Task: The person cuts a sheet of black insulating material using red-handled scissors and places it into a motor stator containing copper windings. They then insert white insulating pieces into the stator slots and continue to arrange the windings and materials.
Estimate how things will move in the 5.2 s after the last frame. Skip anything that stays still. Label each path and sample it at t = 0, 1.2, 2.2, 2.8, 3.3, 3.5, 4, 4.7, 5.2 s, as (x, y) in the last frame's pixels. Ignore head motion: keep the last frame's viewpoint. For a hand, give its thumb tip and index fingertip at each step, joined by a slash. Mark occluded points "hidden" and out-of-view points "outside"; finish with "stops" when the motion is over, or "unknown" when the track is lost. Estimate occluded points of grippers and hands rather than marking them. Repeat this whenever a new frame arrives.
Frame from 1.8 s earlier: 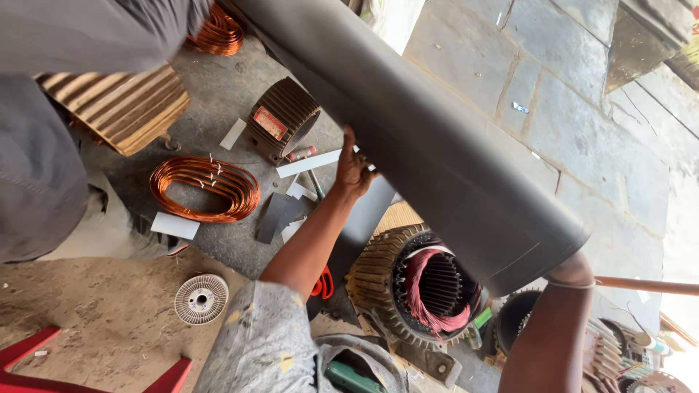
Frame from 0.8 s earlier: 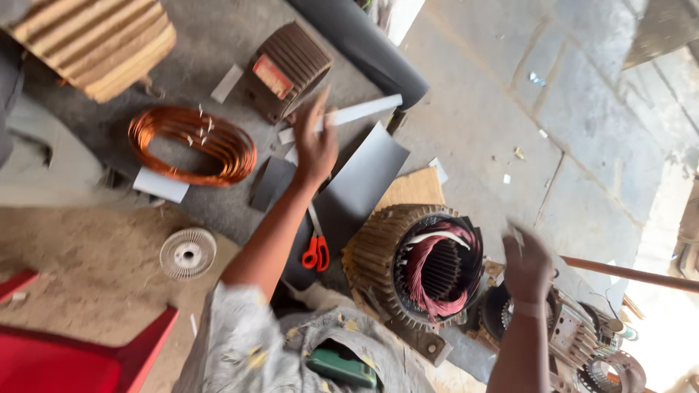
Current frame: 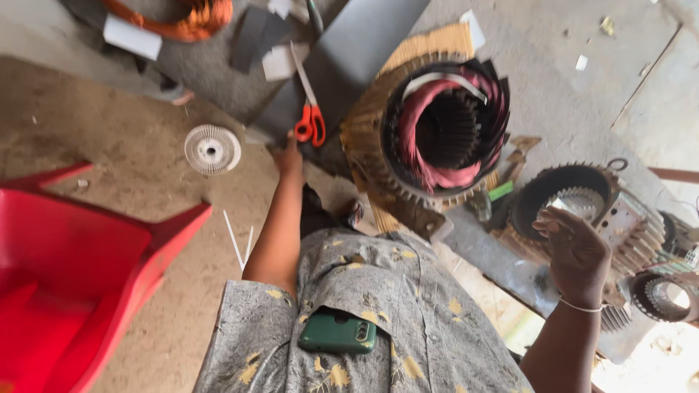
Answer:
long black insulating sheet: (341, 60) (341, 60) (314, 97) (327, 89) (322, 104) stops
red-handled scissors: (309, 104) (309, 104) (349, 86) (319, 181) (288, 238) (282, 232) (279, 226) (267, 213) (254, 200)
left hand: (289, 122)/(268, 130) (269, 53)/(252, 34) (194, 146)/(197, 139) (228, 184)/(221, 173) (244, 196)/(231, 178) (249, 196)/(235, 179) (249, 195)/(234, 178) (238, 190)/(215, 171) (242, 189)/(220, 170)
right hand: (550, 227)/(550, 213) (443, 244)/(444, 232) (336, 103)/(350, 71) (331, 208)/(328, 193) (308, 241)/(303, 254) (299, 238)/(296, 249) (295, 235)/(295, 242) (288, 222)/(287, 230) (273, 206)/(273, 216)

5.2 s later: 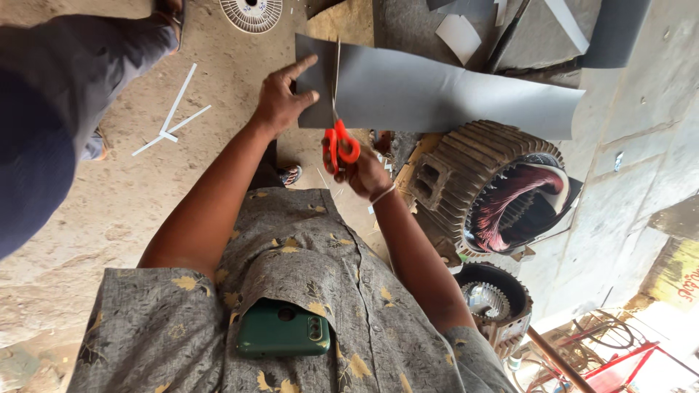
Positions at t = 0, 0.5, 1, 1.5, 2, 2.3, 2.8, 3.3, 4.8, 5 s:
long black insulating sheet: (437, 96) (466, 99) stops
red-handled scissors: (336, 120) (406, 100) (435, 100) stops
small black insulating piece: hidden (295, 61) (370, 108) (506, 233) (561, 175) (552, 171) (558, 180) (548, 170) stops
left hand: (315, 92)/(311, 53) (299, 73)/(294, 34) (365, 110)/(390, 77) (503, 215)/(496, 213) (544, 165)/(537, 164) (534, 164)/(527, 163) (542, 168)/(540, 168) (540, 158)/(533, 158) (535, 153)/(528, 152) (534, 148)/(532, 143)
right hand: (348, 142)/(326, 145) (394, 118)/(397, 114) (415, 147)/(440, 117) (512, 250)/(517, 247) (547, 192)/(551, 194) (542, 191)/(543, 188) (549, 194)/(551, 192) (542, 184)/(543, 174) (546, 186)/(546, 187) (543, 184)/(544, 180)

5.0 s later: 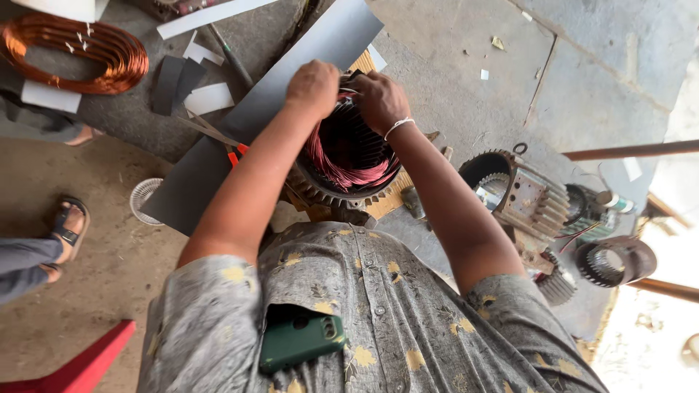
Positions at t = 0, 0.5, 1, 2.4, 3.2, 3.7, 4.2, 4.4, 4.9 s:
small black insulating piece: (349, 79) (337, 81) (332, 81) (331, 88) (341, 86) hidden hidden hidden hidden
left hand: (330, 77)/(328, 76) (319, 83)/(317, 87) (315, 86)/(319, 90) (321, 92)/(321, 95) (336, 93)/(335, 96) (340, 95)/(338, 96) (317, 98)/(307, 97) (316, 97)/(308, 96) (313, 90)/(311, 93)
right hand: (357, 91)/(355, 88) (354, 85)/(342, 85) (345, 91)/(333, 82) (341, 100)/(336, 95) (354, 107)/(348, 103) (356, 103)/(354, 97) (329, 101)/(324, 99) (331, 95)/(321, 93) (328, 97)/(316, 95)

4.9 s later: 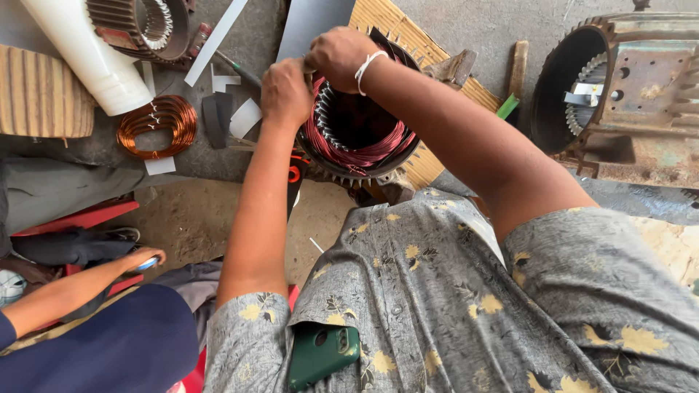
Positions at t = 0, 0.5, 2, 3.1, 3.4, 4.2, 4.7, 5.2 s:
white insulating piece: hidden (310, 69) hidden (322, 70) (309, 75) (311, 71) (322, 66) (356, 34)
left hand: (305, 67)/(306, 71) (303, 71)/(308, 67) (329, 52)/(332, 56) (313, 75)/(313, 79) (309, 74)/(307, 75) (314, 68)/(310, 72) (316, 67)/(313, 69) (332, 63)/(333, 60)
right hand: (324, 66)/(312, 69) (328, 64)/(317, 65) (349, 57)/(348, 55) (339, 62)/(332, 63) (338, 62)/(323, 61) (328, 69)/(324, 68) (353, 54)/(354, 55) (368, 56)/(362, 46)

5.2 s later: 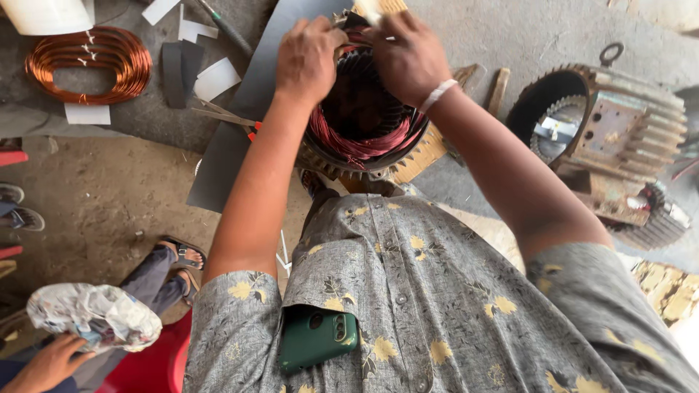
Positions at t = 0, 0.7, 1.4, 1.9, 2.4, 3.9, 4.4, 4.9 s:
white insulating piece: (374, 20) (374, 8) (347, 62) (343, 67) (333, 62) (348, 57) (337, 60) (326, 62)
left hand: (337, 44)/(339, 40) (316, 42)/(318, 25) (322, 62)/(330, 43) (317, 70)/(323, 61) (316, 70)/(315, 61) (332, 59)/(336, 52) (330, 55)/(332, 55) (312, 65)/(314, 66)
right hand: (381, 47)/(376, 35) (397, 31)/(390, 10) (361, 59)/(354, 50) (361, 64)/(354, 57) (344, 59)/(337, 53) unknown

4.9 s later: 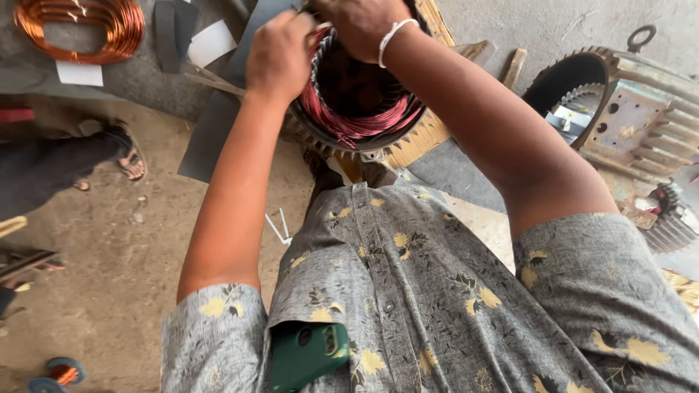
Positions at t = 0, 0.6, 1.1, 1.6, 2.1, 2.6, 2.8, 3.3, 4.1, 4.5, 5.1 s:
long black insulating sheet: (238, 68) (238, 68) (258, 42) (260, 41) (255, 62) (255, 69) (256, 67) (252, 66) (240, 69) (241, 73) (240, 52)
red-handled scissors: (236, 92) (236, 92) (249, 88) (263, 84) (311, 199) (282, 183) (278, 184) (282, 185) (249, 166) (240, 164) (236, 93)
left hand: (308, 29)/(310, 30) (200, 150)/(189, 138) (232, 162)/(226, 162) (250, 159)/(245, 155) (255, 166)/(238, 156) (255, 167)/(237, 154) (257, 166)/(236, 153) (245, 162)/(223, 150) (239, 167)/(219, 154) (237, 170)/(219, 156) (215, 196)/(187, 187)
right hand: (330, 23)/(316, 11) (371, 34)/(368, 15) (267, 114)/(273, 103) (272, 101)/(267, 78) (336, 198)/(338, 200) (305, 188)/(310, 195) (300, 189)/(307, 195) (303, 190)/(307, 194) (263, 170)/(273, 175) (254, 170)/(262, 173) (247, 114)/(233, 92)

